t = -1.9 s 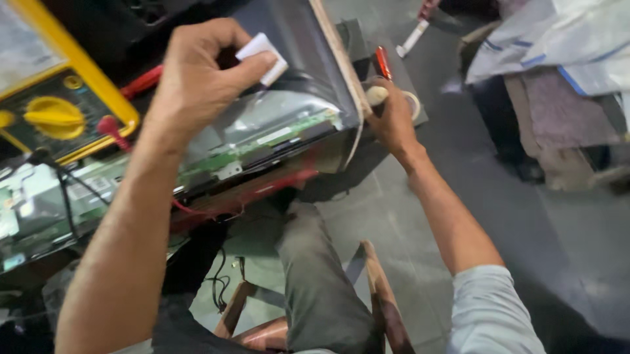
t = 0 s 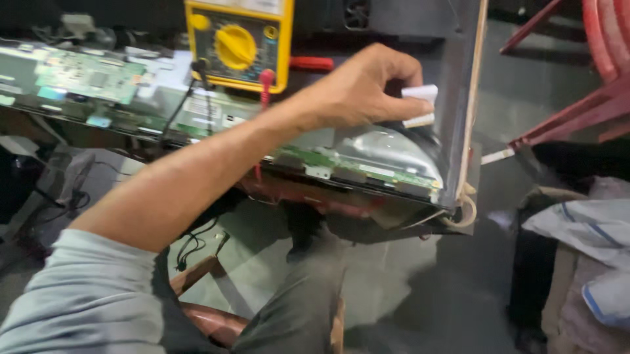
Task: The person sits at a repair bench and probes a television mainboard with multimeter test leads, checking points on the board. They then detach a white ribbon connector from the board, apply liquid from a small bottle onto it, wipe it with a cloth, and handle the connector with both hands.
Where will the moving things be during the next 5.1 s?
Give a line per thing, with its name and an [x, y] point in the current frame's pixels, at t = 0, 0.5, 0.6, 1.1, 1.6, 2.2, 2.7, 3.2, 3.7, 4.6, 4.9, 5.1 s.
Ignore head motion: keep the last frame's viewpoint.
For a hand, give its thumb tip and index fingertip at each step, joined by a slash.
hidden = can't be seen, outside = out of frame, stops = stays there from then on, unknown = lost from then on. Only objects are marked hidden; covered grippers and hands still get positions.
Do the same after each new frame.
white ribbon connector: [420, 104] [443, 99] [444, 99] [442, 110] [440, 122] [448, 132] [450, 132] [448, 132] [449, 132] [442, 132] stops
white cloth with blue stripes: [589, 246] [511, 325] [499, 337] outside [365, 274] [362, 251] [360, 248] [360, 249] stops
left hand: [426, 110]/[407, 105] [448, 101]/[430, 94] [449, 102]/[431, 96] [445, 116]/[430, 106] [442, 130]/[429, 115] [447, 147]/[433, 127] [449, 148]/[440, 127] [448, 147]/[438, 127] [446, 147]/[435, 129] [438, 145]/[426, 129] stops

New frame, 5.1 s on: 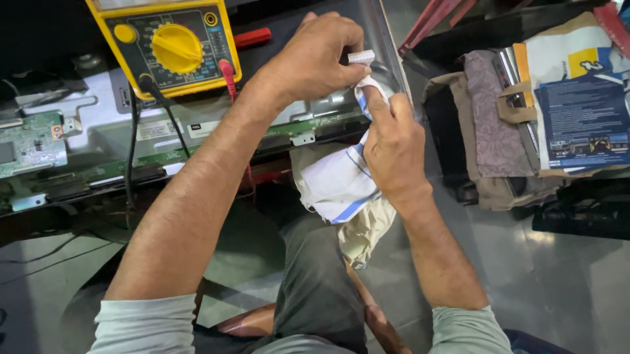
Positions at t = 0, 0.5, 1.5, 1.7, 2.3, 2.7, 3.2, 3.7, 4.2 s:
right hand: [379, 119]/[366, 91] [382, 113]/[367, 89] [388, 120]/[374, 93] [390, 112]/[376, 84] [387, 119]/[372, 91] [388, 119]/[372, 92] [384, 119]/[367, 93] [373, 117]/[355, 93] [369, 123]/[350, 98]

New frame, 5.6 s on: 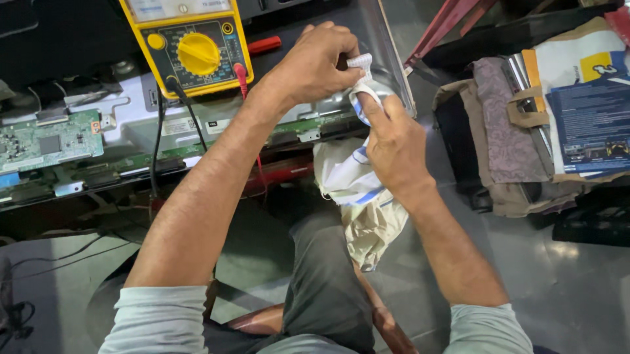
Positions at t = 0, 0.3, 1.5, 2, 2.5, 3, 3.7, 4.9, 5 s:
right hand: [375, 121]/[359, 94] [386, 115]/[370, 87] [390, 119]/[373, 91] [382, 118]/[366, 90] [372, 118]/[356, 93] [377, 124]/[360, 100] [372, 119]/[355, 96] [387, 114]/[370, 86] [383, 113]/[367, 84]

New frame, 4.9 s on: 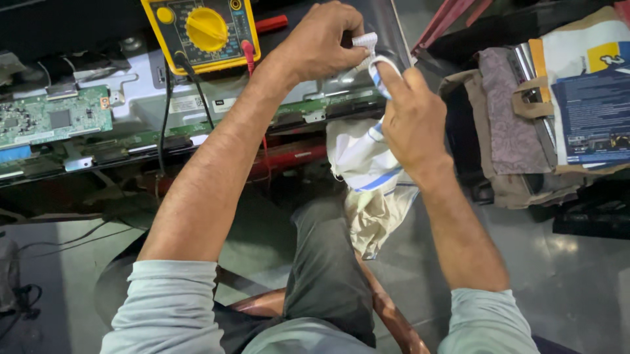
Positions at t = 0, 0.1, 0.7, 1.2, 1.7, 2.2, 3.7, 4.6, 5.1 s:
white ribbon connector: [365, 42] [365, 42] [365, 43] [366, 43] [367, 27] [360, 51] [333, 16] [321, 24] [331, 37]
white cloth with blue stripes: [367, 170] [366, 170] [369, 174] [367, 176] [353, 170] [345, 167] [342, 144] [346, 147] [349, 149]
left hand: [365, 53]/[350, 44] [365, 52]/[351, 43] [365, 53]/[353, 42] [367, 53]/[353, 41] [368, 32]/[350, 32] [366, 53]/[355, 60] [340, 22]/outside [330, 24]/[316, 5] [338, 36]/[325, 14]
right hand: [391, 98]/[376, 69] [387, 97]/[373, 67] [392, 106]/[375, 77] [388, 113]/[373, 86] [426, 88]/[405, 87] [410, 74]/[395, 62] [359, 17]/[355, 9] [351, 21]/[347, 10] [372, 10]/[365, 16]

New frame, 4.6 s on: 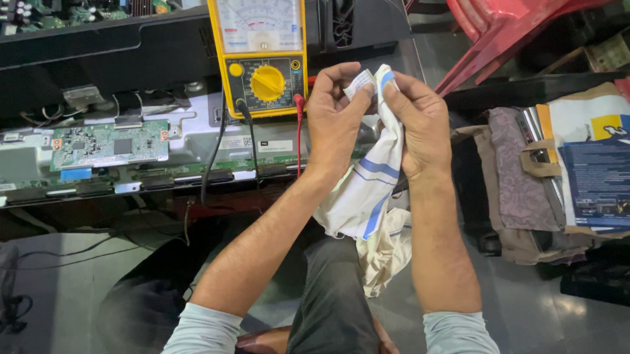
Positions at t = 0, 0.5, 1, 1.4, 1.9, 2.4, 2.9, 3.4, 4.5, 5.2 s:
white ribbon connector: [360, 86] [367, 97] [348, 82] [350, 75] [340, 109] [244, 157] [217, 165] [212, 171] stops
white cloth with blue stripes: [366, 192] [369, 194] [408, 242] [476, 271] [446, 270] stops
left hand: [368, 86]/[357, 70] [374, 97]/[364, 77] [356, 85]/[345, 65] [359, 79]/[352, 65] [350, 111]/[343, 96] [253, 159]/[242, 143] [210, 164]/[201, 146] [204, 166]/[191, 147] [196, 165]/[186, 150] [197, 164]/[189, 149]
right hand: [388, 87]/[384, 76] [407, 78]/[399, 82] [460, 235]/[489, 222] [621, 234]/[624, 242] [418, 133]/[412, 134] [273, 159]/[272, 158] [235, 149]/[237, 157] [244, 149]/[238, 162] [223, 162]/[223, 158] [233, 156]/[225, 159]

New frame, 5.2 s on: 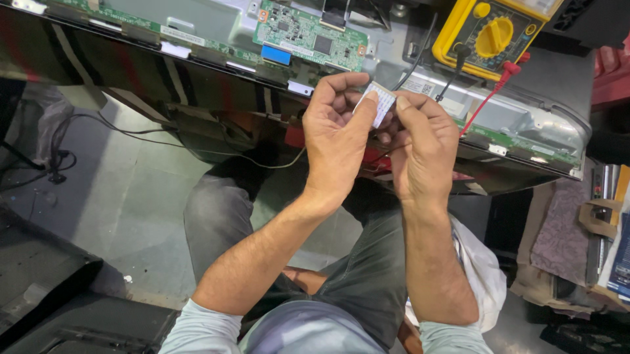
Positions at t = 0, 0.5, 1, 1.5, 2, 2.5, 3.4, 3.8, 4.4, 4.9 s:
white ribbon connector: [377, 103] [377, 103] [381, 102] [390, 99] [390, 86] [388, 88] [392, 88] [395, 89] [390, 97] [394, 101]
left hand: [373, 94]/[365, 76] [375, 95]/[366, 77] [376, 94]/[368, 76] [380, 86]/[383, 84] [378, 74]/[380, 73] [376, 73]/[377, 73] [371, 73]/[379, 82] [376, 77]/[381, 92] [372, 88]/[380, 98] [376, 92]/[385, 102]
right hand: [405, 101]/[394, 100] [402, 104]/[395, 100] [398, 95]/[396, 99] [412, 81]/[410, 90] [410, 68]/[409, 80] [406, 71]/[407, 82] [410, 73]/[411, 83] [413, 74]/[410, 88] [428, 87]/[406, 91] [427, 96]/[408, 96]

